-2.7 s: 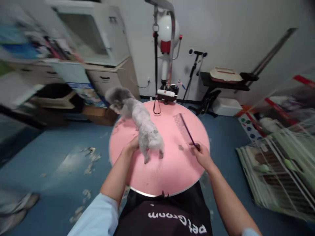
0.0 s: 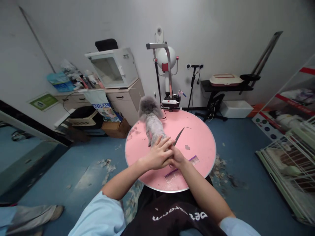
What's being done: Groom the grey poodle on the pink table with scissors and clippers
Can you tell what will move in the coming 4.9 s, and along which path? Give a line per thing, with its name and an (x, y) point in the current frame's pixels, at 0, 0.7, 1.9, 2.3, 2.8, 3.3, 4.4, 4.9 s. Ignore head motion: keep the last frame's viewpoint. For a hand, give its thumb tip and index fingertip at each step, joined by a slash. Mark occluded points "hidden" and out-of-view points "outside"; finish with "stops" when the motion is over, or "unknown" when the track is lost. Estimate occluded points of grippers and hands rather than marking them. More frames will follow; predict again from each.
grey poodle: (154, 126) (156, 127) (156, 127) (155, 127) (154, 128) (150, 128) (151, 123) (145, 124)
purple grooming comb: (181, 169) (181, 169) (181, 169) (181, 169) (178, 171) (178, 174) (182, 142) (181, 142)
curved steel scissors: (177, 140) (191, 145) (175, 153) (175, 154) (185, 158) (186, 188) (197, 147) (193, 148)
left hand: (172, 160)/(172, 152) (176, 149)/(173, 152) (173, 142)/(170, 147) (172, 141)/(170, 147) (154, 135)/(157, 137) (161, 144)/(162, 142) (169, 136)/(169, 135) (167, 134)/(168, 134)
right hand: (167, 141)/(162, 144) (179, 146)/(182, 154) (175, 166)/(172, 161) (178, 168)/(174, 164) (187, 165)/(184, 162) (192, 177)/(193, 178) (188, 148)/(188, 155) (185, 148)/(187, 156)

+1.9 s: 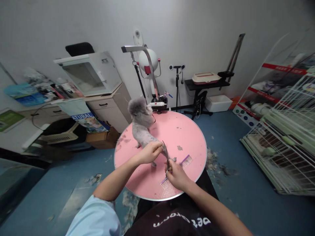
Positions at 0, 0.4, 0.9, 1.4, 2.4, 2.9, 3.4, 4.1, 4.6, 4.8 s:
grey poodle: (143, 134) (142, 134) (142, 136) (139, 135) (138, 130) (131, 132) stops
purple grooming comb: (176, 172) (176, 172) (172, 175) (173, 178) (172, 144) (171, 144) (176, 145) (171, 145) (167, 140) (169, 141)
curved steel scissors: (167, 157) (167, 158) (178, 161) (182, 191) (188, 148) (184, 149) (186, 152) (187, 153) (182, 149) (184, 152)
left hand: (163, 147)/(161, 153) (162, 147)/(161, 153) (142, 144)/(146, 145) (151, 150)/(153, 147) (158, 141)/(159, 140) (157, 139)/(157, 139) (162, 140)/(162, 140) (157, 141)/(160, 139) (155, 141)/(158, 142) (156, 141)/(159, 142)
right hand: (169, 172)/(164, 167) (171, 173)/(168, 170) (181, 167)/(178, 164) (187, 179)/(188, 179) (179, 151)/(181, 157) (176, 151)/(179, 158) (178, 151)/(180, 158) (176, 153)/(178, 162) (171, 151)/(174, 159) (174, 152)/(176, 161)

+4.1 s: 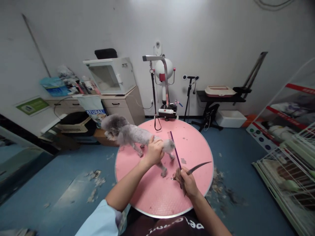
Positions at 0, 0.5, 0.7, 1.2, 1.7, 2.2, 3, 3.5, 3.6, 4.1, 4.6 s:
purple grooming comb: (177, 157) (173, 151) (175, 153) (195, 156) (176, 149) (170, 150) (190, 146) (188, 144) (168, 148) (165, 152) (181, 150)
curved steel scissors: (193, 170) (188, 165) (189, 168) (206, 170) (191, 163) (183, 163) (198, 158) (196, 155) (178, 156) (175, 160) (190, 160)
left hand: (162, 149)/(166, 148) (160, 149)/(162, 151) (161, 150)/(164, 151) (162, 151)/(164, 152) (162, 151)/(164, 153) (161, 149)/(162, 151) (156, 147)/(158, 150) (155, 147)/(158, 149) (155, 147)/(158, 149) stops
right hand: (181, 168)/(181, 177) (176, 164)/(177, 174) (179, 166)/(180, 176) (190, 163)/(191, 173) (178, 161)/(180, 171) (175, 157)/(176, 168) (183, 153)/(184, 162) (179, 153)/(181, 162) (173, 154)/(174, 164) (171, 158)/(172, 168) (180, 158)/(182, 169)

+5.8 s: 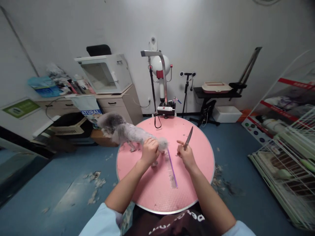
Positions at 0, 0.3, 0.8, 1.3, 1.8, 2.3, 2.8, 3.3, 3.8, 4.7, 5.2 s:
grey poodle: (134, 134) (135, 135) (131, 134) (124, 130) (133, 136) (137, 142) (137, 144) (130, 140) (131, 139) (133, 136) (140, 138)
purple grooming comb: (171, 168) (171, 168) (176, 169) (163, 177) (182, 150) (198, 156) (187, 166) (187, 166) (187, 166) (156, 175) (174, 160)
curved steel scissors: (187, 142) (193, 142) (173, 176) (169, 190) (194, 159) (209, 166) (176, 163) (171, 160) (166, 152) (163, 159) (178, 158)
left hand: (156, 147)/(159, 148) (157, 147)/(159, 149) (152, 145)/(155, 148) (139, 139)/(139, 141) (157, 153)/(154, 149) (163, 161)/(159, 160) unknown
right hand: (179, 142)/(177, 142) (182, 138)/(181, 143) (178, 179)/(179, 175) (180, 183)/(178, 185) (186, 158)/(187, 161) (197, 163)/(197, 167) (166, 154)/(164, 155) (164, 147)/(163, 150) (165, 151)/(164, 151) (153, 162)/(152, 162) (168, 160)/(165, 162)

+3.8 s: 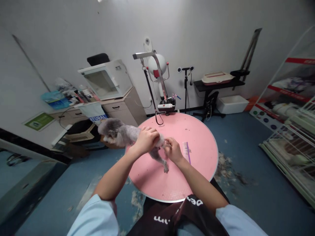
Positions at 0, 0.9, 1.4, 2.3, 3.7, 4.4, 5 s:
grey poodle: (133, 136) (135, 133) (141, 134) (131, 133) (122, 132) (122, 130) (125, 129)
purple grooming comb: (188, 155) (154, 163) (171, 151) (174, 138) hidden (177, 161) (177, 161)
curved steel scissors: (167, 146) (164, 152) (179, 149) (179, 137) hidden hidden (143, 136)
left hand: (158, 137)/(159, 138) (157, 129)/(156, 132) (153, 141)/(152, 144) (151, 132)/(151, 134) (144, 122)/(145, 124) (145, 120)/(144, 123) (145, 118)/(144, 120)
right hand: (166, 144)/(165, 144) (154, 154)/(154, 155) (169, 151)/(167, 154) (172, 140)/(174, 145) unknown

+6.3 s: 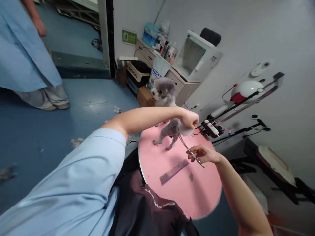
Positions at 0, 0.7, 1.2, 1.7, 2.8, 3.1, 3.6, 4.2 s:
grey poodle: (171, 111) (170, 112) (171, 109) (172, 109) (188, 121) (193, 125) stops
curved steel scissors: (188, 149) (188, 152) (186, 148) (183, 150) (174, 140) (171, 136) stops
left hand: (190, 127)/(190, 129) (190, 127)/(191, 129) (193, 126)/(197, 125) (194, 125)/(196, 126) unknown
right hand: (197, 163)/(187, 155) (191, 161)/(186, 154) (189, 157)/(185, 151) (184, 161)/(183, 156) (164, 140)/(168, 138) (163, 136)/(168, 135) unknown

